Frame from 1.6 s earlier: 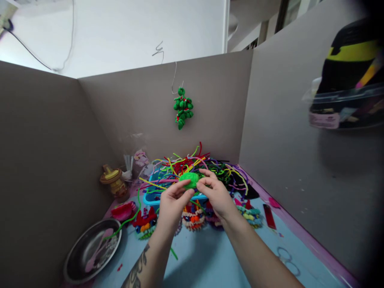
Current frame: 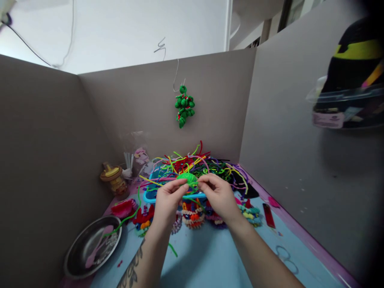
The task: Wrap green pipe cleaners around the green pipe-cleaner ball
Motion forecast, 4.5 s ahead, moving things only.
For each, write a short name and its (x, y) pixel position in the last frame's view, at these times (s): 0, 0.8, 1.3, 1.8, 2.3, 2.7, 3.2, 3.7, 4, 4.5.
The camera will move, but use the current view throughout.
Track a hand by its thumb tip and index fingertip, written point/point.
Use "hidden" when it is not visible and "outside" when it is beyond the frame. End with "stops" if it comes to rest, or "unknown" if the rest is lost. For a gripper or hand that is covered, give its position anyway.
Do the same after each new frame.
left hand: (189, 185)/(187, 182) (190, 185)/(190, 177) (193, 188)/(179, 168) (190, 186)/(176, 169) (191, 189)/(169, 169) (193, 189)/(177, 170) (196, 186)/(179, 168) (188, 183)/(187, 175) (187, 183)/(186, 175) (187, 182)/(182, 174)
right hand: (199, 183)/(197, 186) (198, 180)/(200, 181) (198, 179)/(200, 180) (194, 184)/(195, 188) (193, 188)/(189, 187) (192, 192)/(189, 195) (194, 184)/(196, 180) (198, 180)/(200, 180) (199, 178)/(201, 178) (196, 184)/(197, 180)

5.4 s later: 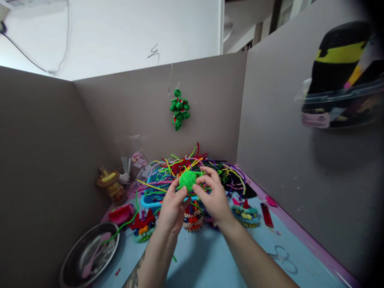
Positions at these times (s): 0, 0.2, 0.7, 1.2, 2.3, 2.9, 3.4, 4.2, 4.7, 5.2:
green pipe-cleaner ball: (188, 181) (189, 182) (180, 178) (187, 182) (187, 181) (184, 180) (188, 184) (191, 179) (186, 181) (185, 181)
left hand: (187, 187)/(183, 177) (188, 188)/(184, 178) (179, 183)/(174, 176) (186, 185)/(177, 178) (184, 185)/(177, 174) (183, 185)/(171, 174) (185, 187)/(178, 176) (189, 189)/(185, 178) (190, 189)/(186, 184) (186, 188)/(182, 185)
right hand: (194, 185)/(196, 187) (195, 185)/(198, 190) (186, 193)/(189, 187) (199, 179)/(199, 179) (192, 182)/(194, 189) (193, 183)/(193, 189) (201, 178)/(202, 180) (199, 179)/(200, 182) (198, 182)/(199, 185) (195, 183)/(198, 187)

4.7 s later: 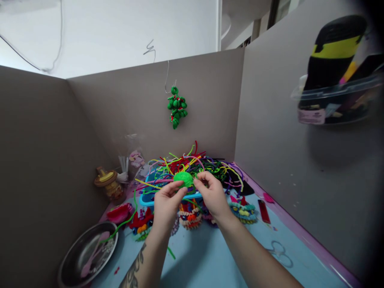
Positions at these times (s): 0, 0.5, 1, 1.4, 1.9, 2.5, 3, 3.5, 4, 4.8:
left hand: (187, 187)/(183, 182) (183, 186)/(180, 183) (184, 185)/(181, 183) (186, 186)/(177, 187) (186, 186)/(176, 187) (186, 187)/(177, 187) (186, 186)/(179, 187) (186, 187)/(178, 186) (187, 187)/(177, 185) (183, 184)/(173, 184)
right hand: (195, 180)/(197, 183) (192, 181)/(195, 186) (193, 179)/(199, 180) (193, 179)/(196, 178) (193, 181)/(192, 178) (193, 181)/(193, 180) (193, 183)/(197, 179) (193, 188)/(195, 182) (193, 187)/(195, 180) (191, 191)/(191, 176)

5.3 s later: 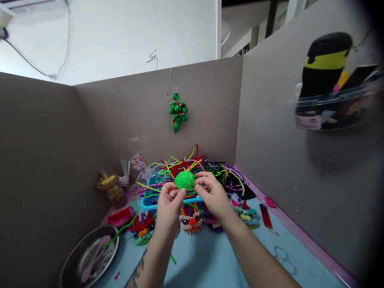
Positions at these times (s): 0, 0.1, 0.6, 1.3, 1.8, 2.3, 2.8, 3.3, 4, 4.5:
green pipe-cleaner ball: (185, 181) (187, 181) (188, 203) (190, 212) (189, 206) (182, 190) (182, 188) (186, 188) (185, 185) (187, 183)
left hand: (186, 188)/(177, 189) (189, 190)/(180, 190) (188, 201)/(192, 196) (192, 210)/(191, 215) (193, 206)/(193, 210) (181, 189)/(181, 195) (180, 189)/(183, 194) (184, 191)/(186, 195) (189, 200)/(194, 197) (182, 196)/(186, 191)
right hand: (195, 185)/(194, 188) (197, 183)/(196, 186) (195, 197)/(194, 201) (195, 206)/(193, 212) (194, 204)/(193, 209) (193, 190)/(188, 191) (192, 195)/(183, 195) (190, 191)/(190, 192) (188, 189)/(191, 197) (188, 188)/(187, 194)

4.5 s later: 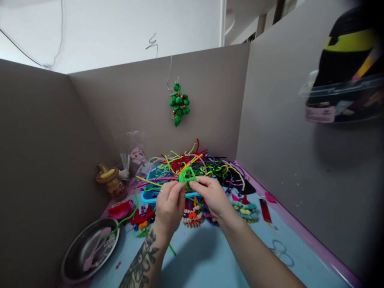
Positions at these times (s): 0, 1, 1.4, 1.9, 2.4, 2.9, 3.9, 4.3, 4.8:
green pipe-cleaner ball: (187, 178) (187, 190) (187, 187) (183, 190) (191, 177) (184, 179) (187, 178) (182, 177) (182, 179)
left hand: (182, 190)/(186, 185) (178, 184)/(181, 190) (180, 181)/(181, 178) (184, 189)/(183, 182) (185, 183)/(180, 177) (186, 181)/(176, 171) (188, 184)/(184, 178) (185, 183)/(182, 178) (183, 182)/(181, 178)
right hand: (188, 182)/(187, 188) (183, 192)/(183, 192) (187, 186)/(189, 187) (192, 190)/(189, 191) (199, 176)/(200, 181) (194, 178)/(195, 179) (192, 180)/(197, 189) (190, 181)/(191, 188) (195, 180)/(192, 183)

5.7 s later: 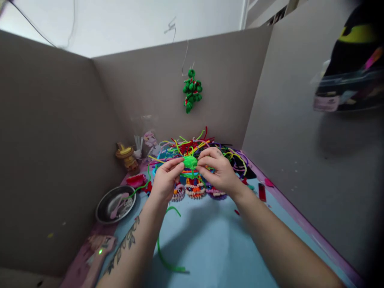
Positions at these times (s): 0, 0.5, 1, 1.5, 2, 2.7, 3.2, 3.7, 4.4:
green pipe-cleaner ball: (190, 163) (192, 219) (193, 221) (197, 222) (200, 223) (198, 188) (198, 188) (199, 190) (203, 192)
long green pipe cleaner: (159, 246) (159, 246) (166, 250) (250, 265) (240, 210) (198, 205) (185, 176) (190, 186) (190, 189)
left hand: (185, 166)/(183, 161) (171, 218)/(178, 212) (173, 208)/(175, 211) (208, 221)/(205, 223) (203, 225)/(205, 220) (194, 180)/(195, 179) (192, 178)/(192, 178) (195, 179)/(193, 176) (197, 177)/(193, 176)
right hand: (197, 168)/(195, 171) (206, 219)/(201, 222) (205, 227)/(202, 225) (207, 222)/(205, 223) (215, 207)/(216, 205) (211, 180)/(210, 181) (198, 176)/(198, 177) stops

